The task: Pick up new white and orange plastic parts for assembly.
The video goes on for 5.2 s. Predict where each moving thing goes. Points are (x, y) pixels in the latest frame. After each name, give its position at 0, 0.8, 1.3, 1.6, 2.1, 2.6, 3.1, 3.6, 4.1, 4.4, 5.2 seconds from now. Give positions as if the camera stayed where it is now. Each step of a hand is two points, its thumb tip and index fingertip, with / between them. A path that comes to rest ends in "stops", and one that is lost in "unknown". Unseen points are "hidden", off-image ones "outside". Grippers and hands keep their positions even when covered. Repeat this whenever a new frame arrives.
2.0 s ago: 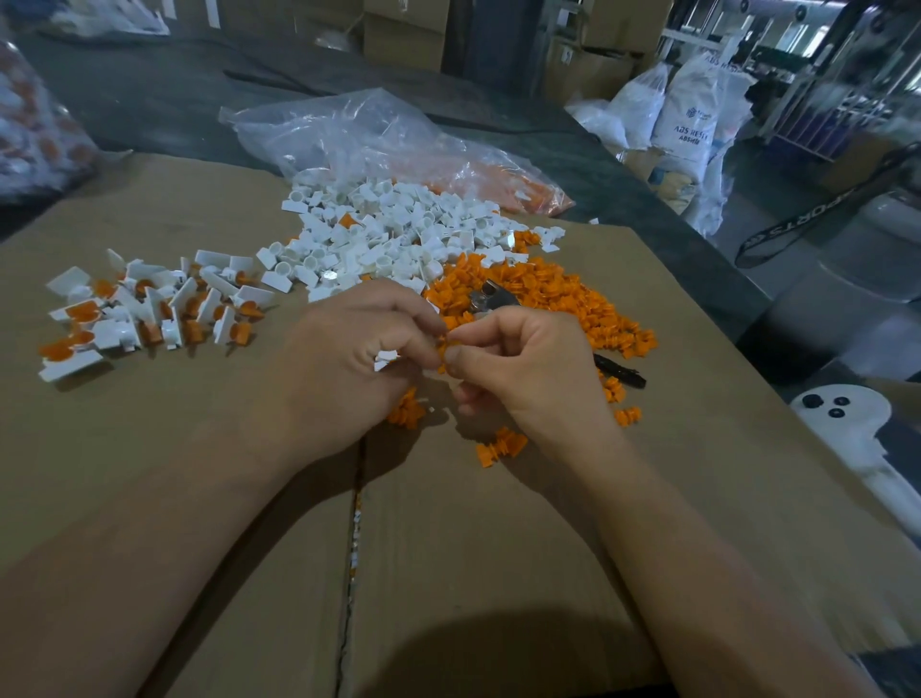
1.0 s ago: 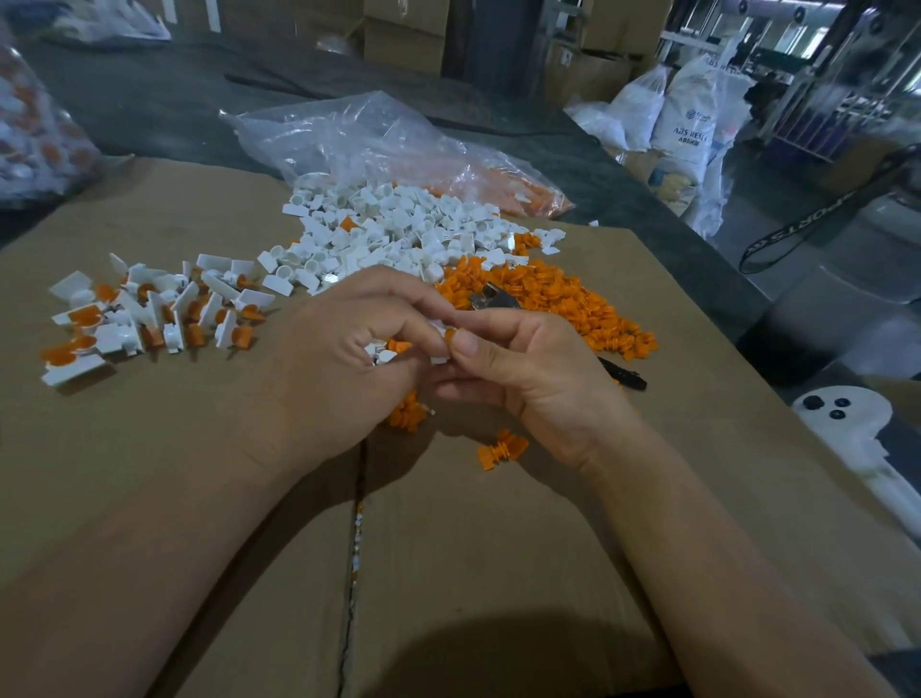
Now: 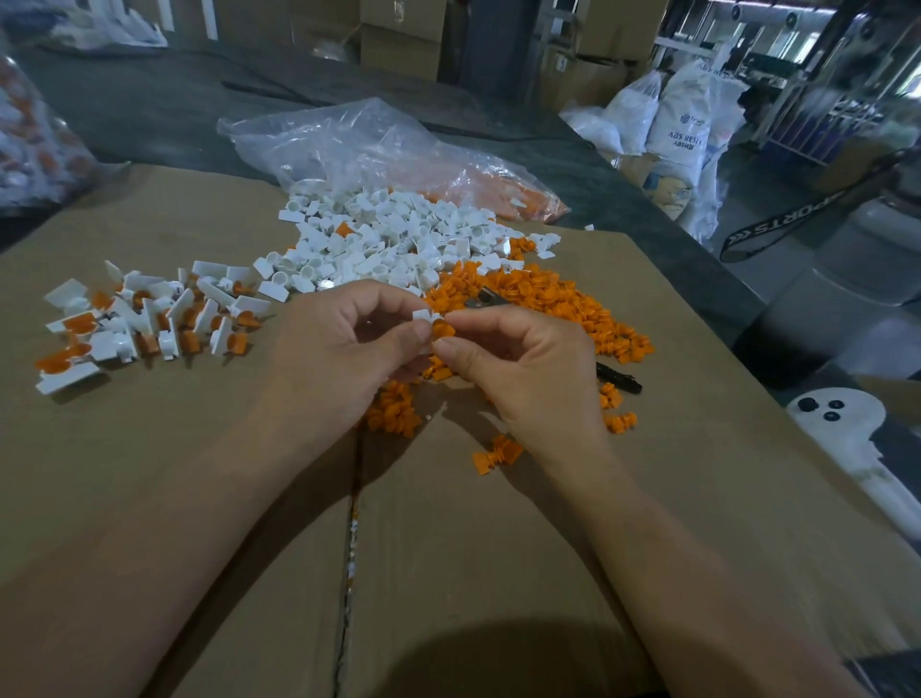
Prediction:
left hand: (432, 320)/(439, 310) (443, 339)/(447, 322) (440, 339)/(451, 317) (438, 333)/(445, 309) (441, 338)/(448, 310) (442, 345)/(450, 311) (441, 329)/(449, 316) (429, 343)/(432, 345) (425, 338)/(431, 336) (426, 337)/(432, 332) (428, 345)/(426, 347)
right hand: (433, 341)/(435, 315) (437, 341)/(439, 334) (433, 345)/(436, 331) (431, 340)/(443, 330) (439, 338)/(441, 333) (440, 341)/(451, 341) (426, 354)/(434, 312) (424, 356)/(423, 309) (421, 362)/(427, 299) (428, 353)/(424, 312) (431, 359)/(419, 323)

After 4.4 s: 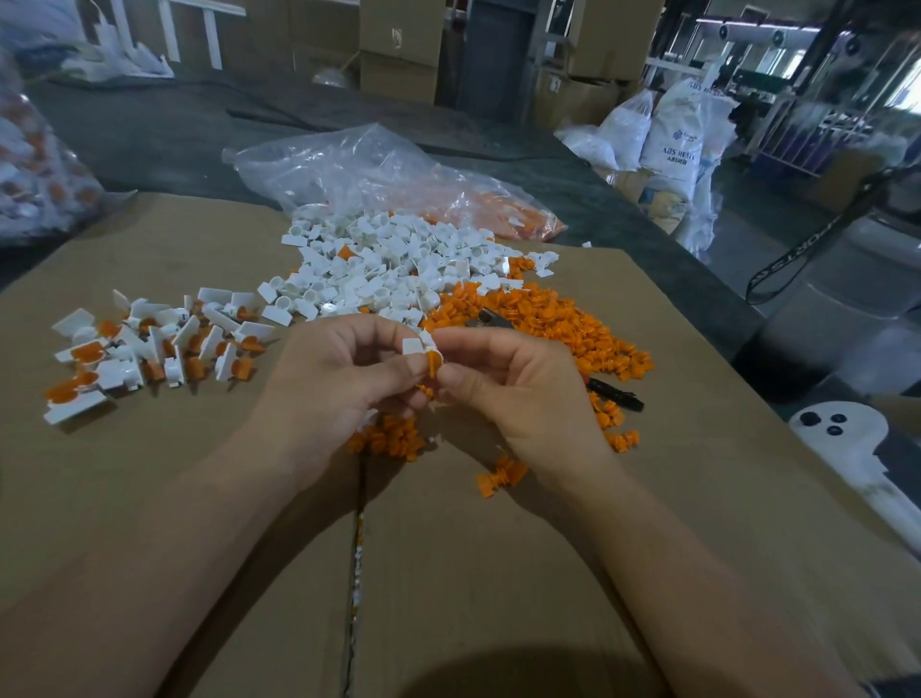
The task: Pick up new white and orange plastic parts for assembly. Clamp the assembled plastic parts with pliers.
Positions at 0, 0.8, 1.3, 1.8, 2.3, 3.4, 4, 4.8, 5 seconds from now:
red-handled pliers: (494, 319) (494, 319) (494, 319) (524, 369) (526, 357) (453, 353) (440, 358) (547, 329) (545, 344)
white plastic part: (416, 344) (414, 350) (416, 355) (396, 339) (390, 332) (363, 311) (354, 316) hidden hidden
orange plastic part: (433, 361) (432, 364) (433, 368) (414, 348) (407, 338) (377, 312) (368, 316) hidden hidden
left hand: (428, 360)/(433, 356) (430, 368)/(428, 370) (431, 373)/(429, 373) (408, 353)/(406, 352) (401, 344)/(402, 345) (379, 316)/(376, 318) (371, 326)/(378, 323) unknown
right hand: (430, 376)/(425, 336) (433, 382)/(420, 347) (430, 385)/(416, 348) (510, 420)/(551, 339) (537, 394)/(557, 369) (491, 412)/(458, 357) (463, 400)/(462, 398) (532, 361)/(564, 331) (527, 374)/(569, 334)

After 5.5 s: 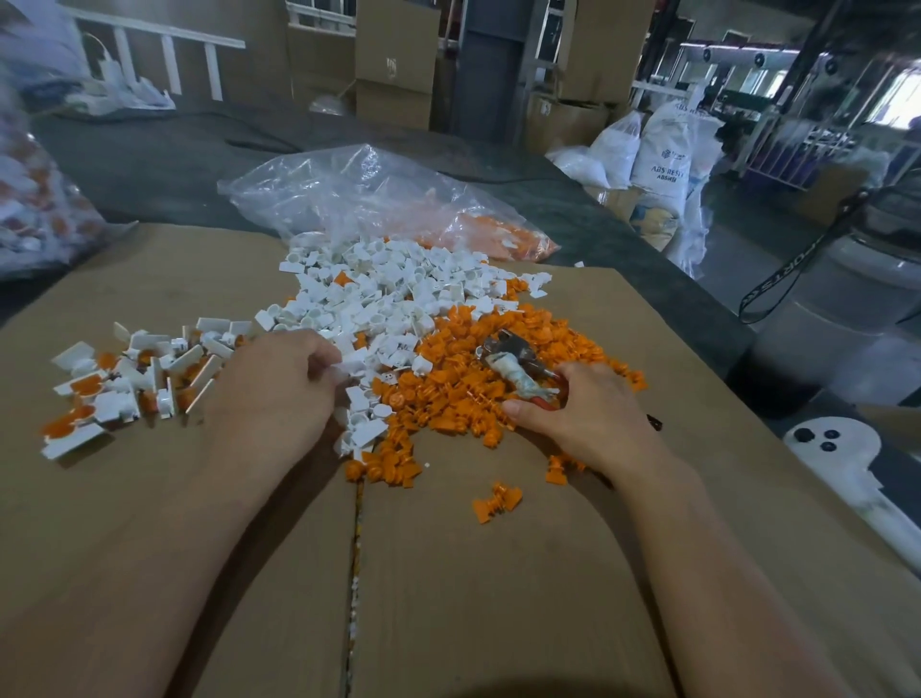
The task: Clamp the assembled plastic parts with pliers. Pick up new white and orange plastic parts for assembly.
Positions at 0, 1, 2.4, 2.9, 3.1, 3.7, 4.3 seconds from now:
red-handled pliers: (528, 379) (584, 396) stops
white plastic part: hidden (402, 370) (409, 363) (420, 378) (439, 395) (436, 389) (417, 356)
left hand: (333, 352)/(337, 358) (404, 363)/(401, 374) (409, 372)/(411, 359) (413, 381)/(445, 351) (432, 391)/(452, 361) (425, 383)/(471, 340) (413, 349)/(431, 359)
right hand: (498, 399)/(548, 373) (429, 409)/(422, 376) (432, 381)/(429, 378) (443, 368)/(433, 351) (446, 368)/(439, 357) stops

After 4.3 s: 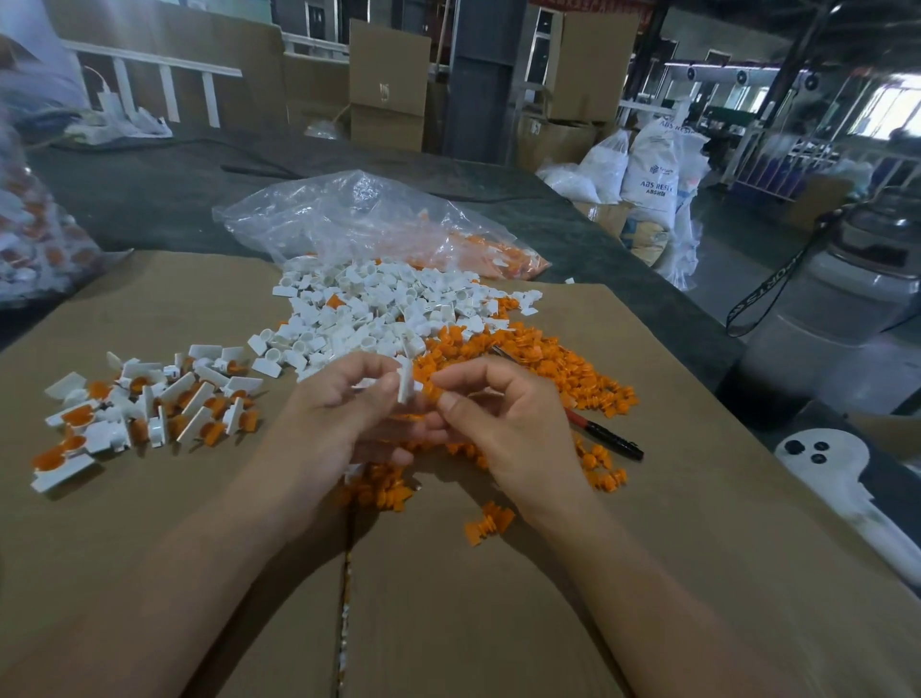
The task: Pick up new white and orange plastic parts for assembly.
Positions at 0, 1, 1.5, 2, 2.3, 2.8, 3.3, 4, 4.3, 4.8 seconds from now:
white plastic part: (406, 380) (410, 409) (410, 402) (407, 390) (402, 386) (407, 390) (402, 400) (405, 392) (408, 400) (395, 393)
orange plastic part: (433, 393) (424, 404) (427, 403) (422, 402) (419, 406) (425, 404) (421, 411) (421, 409) (426, 416) (413, 407)
left hand: (402, 373)/(420, 382) (408, 413)/(430, 408) (412, 408)/(410, 395) (417, 409)/(424, 404) (412, 407)/(422, 393) (418, 414)/(421, 396) (420, 417)/(419, 409) (418, 408)/(419, 403) (423, 416)/(419, 414) (410, 409)/(404, 413)
right hand: (435, 397)/(427, 385) (422, 411)/(428, 392) (422, 411)/(410, 381) (409, 421)/(414, 373) (417, 418)/(413, 364) (427, 418)/(434, 359) (420, 426)/(418, 378) (423, 407)/(409, 383) (425, 412)/(416, 401) (407, 431)/(401, 382)

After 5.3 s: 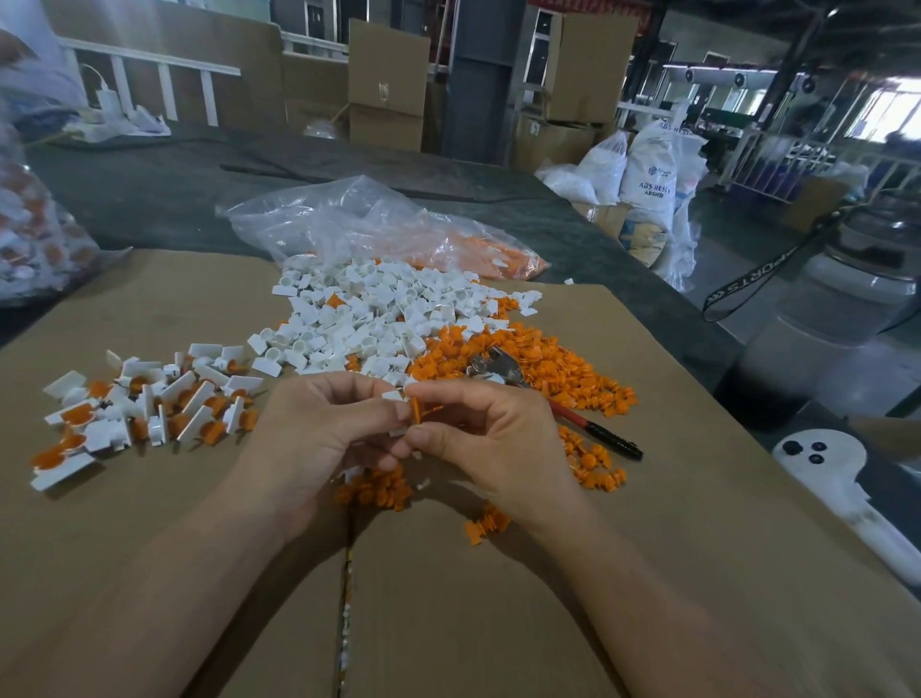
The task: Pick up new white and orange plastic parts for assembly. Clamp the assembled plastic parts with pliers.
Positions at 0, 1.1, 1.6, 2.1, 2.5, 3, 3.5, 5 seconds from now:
red-handled pliers: (561, 410) (561, 410) (561, 410) (561, 410) (521, 399) (530, 390) (462, 369) (426, 402)
white plastic part: (396, 396) (398, 389) (397, 393) (398, 393) (390, 387) (382, 382) (350, 358) (339, 365)
orange plastic part: (416, 410) (417, 404) (417, 406) (416, 407) (406, 394) (400, 388) (370, 357) (353, 363)
left hand: (417, 419)/(412, 421) (414, 410)/(406, 414) (410, 409)/(409, 411) (411, 410)/(411, 415) (404, 402)/(399, 403) (400, 393)/(395, 395) (367, 358)/(365, 364) (355, 364)/(356, 373)
right hand: (404, 432)/(399, 384) (409, 427)/(405, 383) (416, 423)/(413, 369) (414, 425)/(411, 369) (509, 438)/(551, 376) (539, 420)/(560, 391) (467, 402)/(470, 342) (430, 438)/(443, 427)

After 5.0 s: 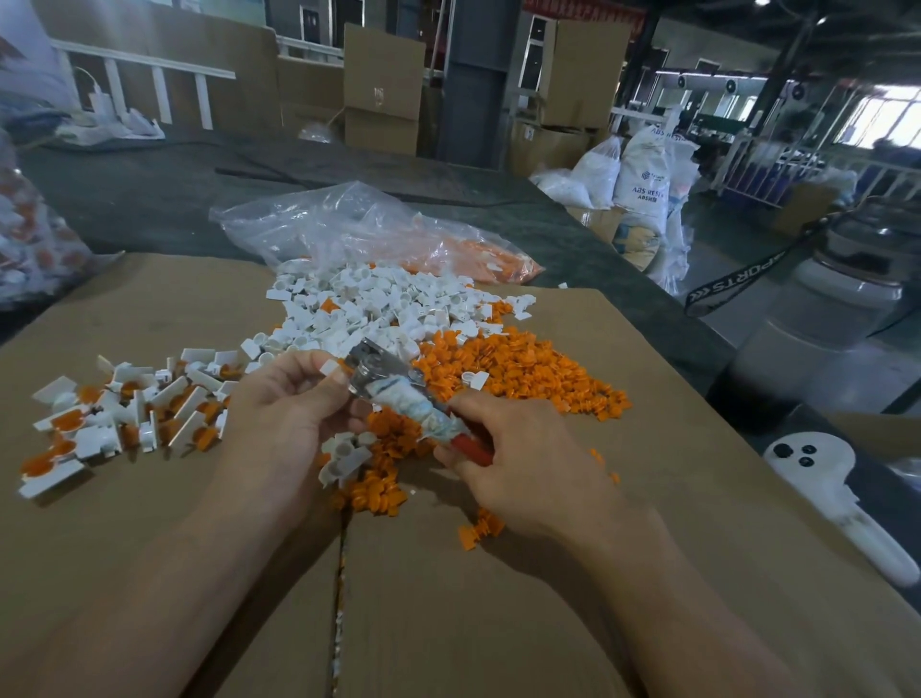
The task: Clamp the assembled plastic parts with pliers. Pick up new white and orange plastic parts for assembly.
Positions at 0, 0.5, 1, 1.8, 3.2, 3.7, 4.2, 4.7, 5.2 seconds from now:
red-handled pliers: (419, 407) (465, 376) (523, 384) (516, 396) (521, 379) stops
white plastic part: (332, 370) (282, 341) hidden hidden hidden hidden hidden hidden hidden
orange plastic part: (347, 368) (293, 347) hidden hidden hidden hidden hidden hidden hidden
white plastic part: hidden hidden hidden (351, 386) (396, 400) (401, 399) stops
left hand: (349, 369)/(349, 378) (291, 340)/(293, 322) (270, 374)/(279, 360) (361, 388)/(363, 386) (400, 404)/(395, 407) (413, 412)/(409, 409) (414, 408)/(414, 412) (417, 408)/(415, 411) (420, 416)/(416, 415)
right hand: (424, 443)/(436, 432) (463, 416)/(480, 356) (511, 420)/(549, 366) (486, 425)/(537, 386) (430, 405)/(427, 399) (424, 405)/(429, 413) (412, 417)/(418, 423) (406, 424)/(423, 418) (421, 404)/(403, 381)

